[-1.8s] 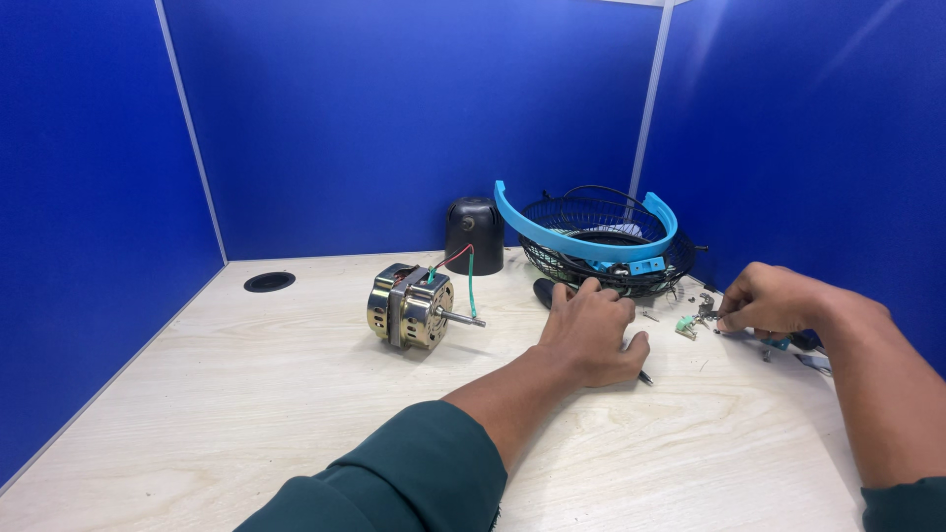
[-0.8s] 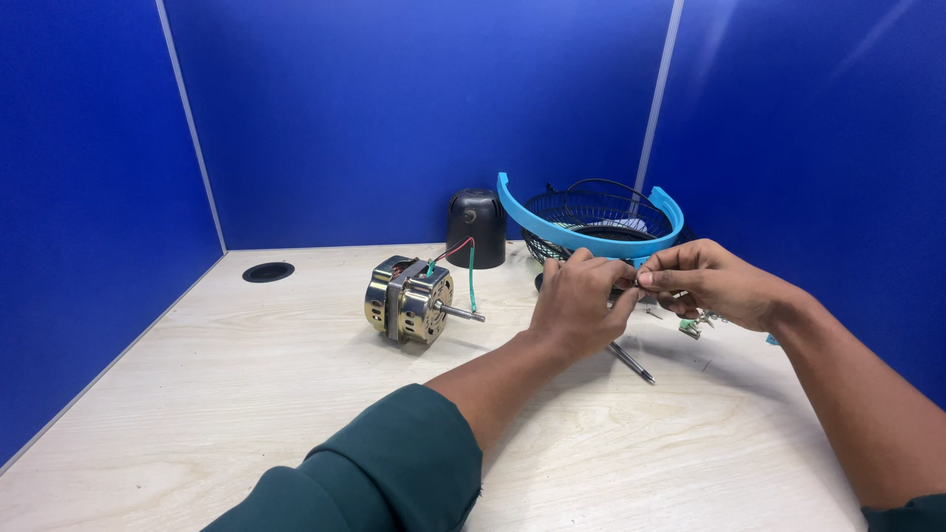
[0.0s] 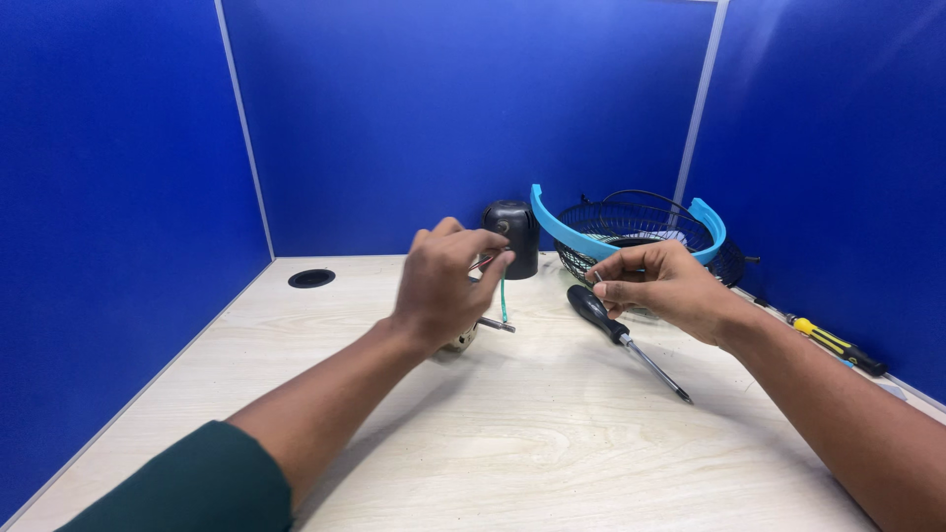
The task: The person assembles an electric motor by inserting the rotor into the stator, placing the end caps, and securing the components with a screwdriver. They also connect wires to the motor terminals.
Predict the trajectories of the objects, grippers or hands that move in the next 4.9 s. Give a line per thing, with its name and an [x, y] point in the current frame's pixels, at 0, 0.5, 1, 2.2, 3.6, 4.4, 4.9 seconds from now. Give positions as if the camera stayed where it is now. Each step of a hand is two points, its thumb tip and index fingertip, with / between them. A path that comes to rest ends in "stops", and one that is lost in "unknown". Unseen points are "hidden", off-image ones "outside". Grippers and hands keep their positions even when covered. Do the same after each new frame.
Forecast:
metal electric motor with wires: [460, 337] [460, 337] [429, 311] [461, 323] stops
small metal screw: [588, 278] [525, 291] [494, 304] [504, 302] [498, 302] stops
tiny metal nut: [510, 250] [396, 283] hidden hidden hidden hidden hidden
left hand: [509, 260]/[505, 252] [392, 287]/[391, 282] [401, 304]/[400, 309] [460, 310]/[456, 312] [465, 314]/[464, 317] [481, 328]/[464, 316] [499, 327]/[461, 314]
right hand: [599, 290]/[589, 282] [528, 304]/[532, 294] [497, 317]/[494, 315] [518, 311]/[518, 302] [506, 315]/[508, 306] [507, 319]/[505, 313] [525, 326]/[502, 314]

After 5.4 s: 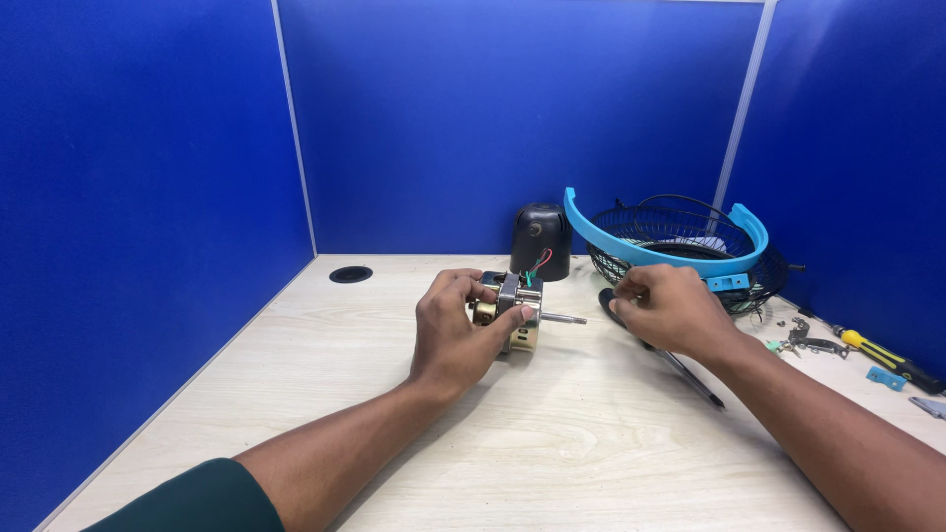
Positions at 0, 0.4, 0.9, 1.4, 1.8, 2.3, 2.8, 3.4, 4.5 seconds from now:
black-handled screwdriver: [661, 350] [637, 331] [655, 292] [625, 272] [616, 277] [619, 288] [626, 309] stops
right hand: [615, 305]/[616, 294] [633, 332]/[634, 299] [682, 270]/[692, 232] [662, 267]/[658, 266] [649, 270]/[648, 266] [649, 277]/[657, 281] [661, 284]/[656, 314] [665, 313]/[653, 316] [666, 300]/[657, 312]

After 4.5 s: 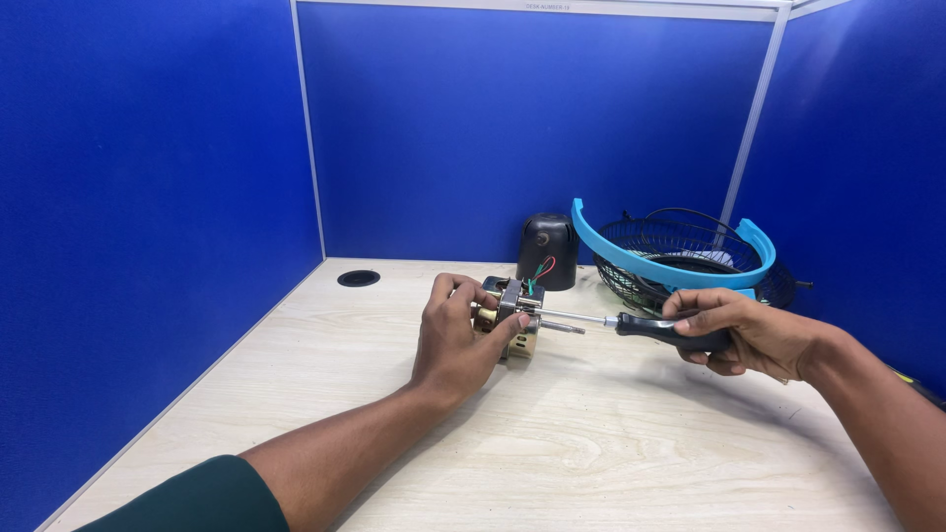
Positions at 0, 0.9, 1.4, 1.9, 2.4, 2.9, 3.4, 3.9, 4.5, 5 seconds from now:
right hand: [675, 313]/[666, 324] [669, 297]/[669, 330] [666, 306]/[655, 325] [668, 306]/[658, 324] [671, 339]/[664, 336] [670, 323]/[657, 337] [670, 321]/[658, 337] [669, 312]/[657, 342] [670, 325]/[659, 330] [679, 283]/[668, 314]

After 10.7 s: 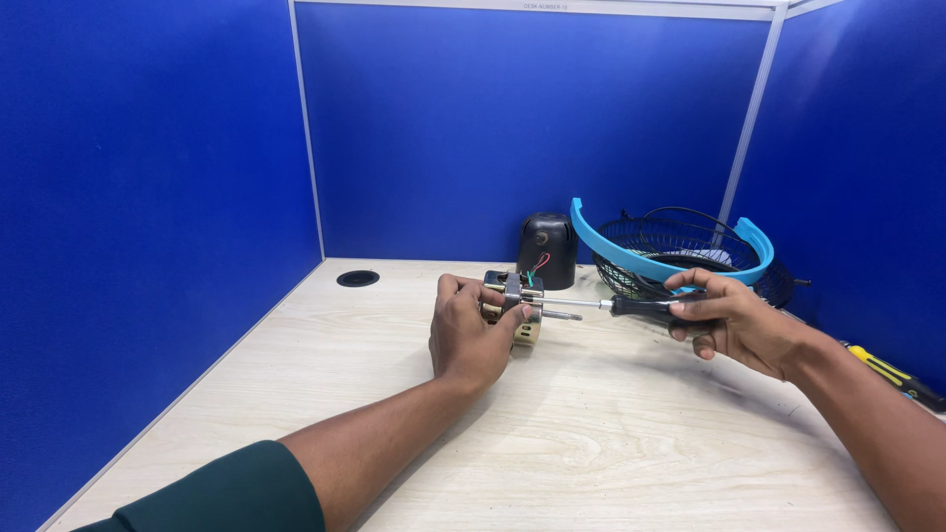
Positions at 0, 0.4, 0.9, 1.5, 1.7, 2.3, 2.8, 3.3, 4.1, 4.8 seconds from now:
right hand: [673, 293]/[663, 294] [675, 288]/[664, 293] [673, 282]/[660, 304] [673, 282]/[659, 307] [670, 296]/[655, 303] [670, 288]/[656, 306] [673, 280]/[667, 302] [663, 291]/[658, 332] [664, 293]/[662, 334] [663, 306]/[662, 354]

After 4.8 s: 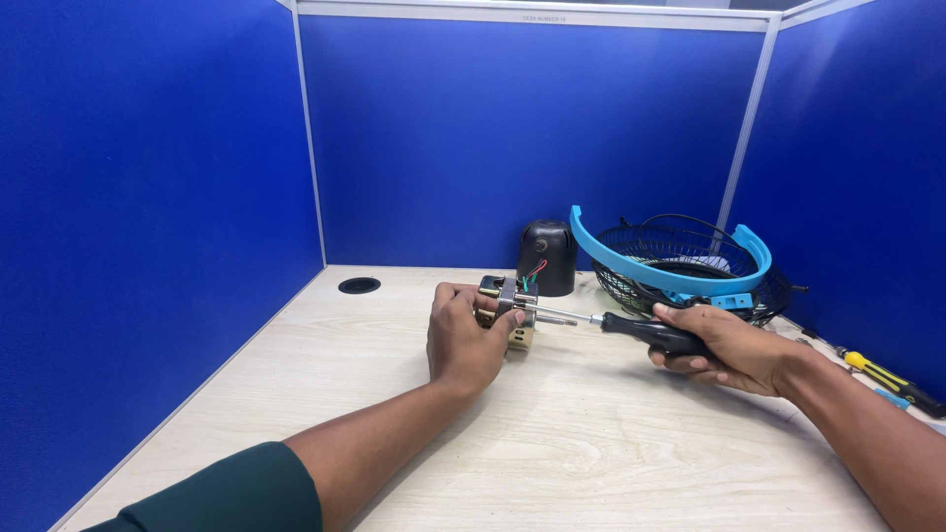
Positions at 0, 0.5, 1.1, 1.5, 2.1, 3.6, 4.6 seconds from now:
metal electric motor with wires: [506, 313] [506, 314] [505, 314] [505, 314] [506, 312] [500, 314] [512, 332]
left hand: [522, 315]/[495, 315] [519, 319]/[495, 320] [520, 319]/[496, 317] [518, 319]/[493, 320] [517, 317]/[492, 316] [509, 345]/[464, 305] [538, 386]/[473, 288]
right hand: [661, 311]/[660, 359] [654, 331]/[635, 330] [651, 320]/[645, 336] [635, 337]/[629, 331] [636, 346]/[627, 345] [625, 348]/[633, 336] [634, 353]/[640, 337]

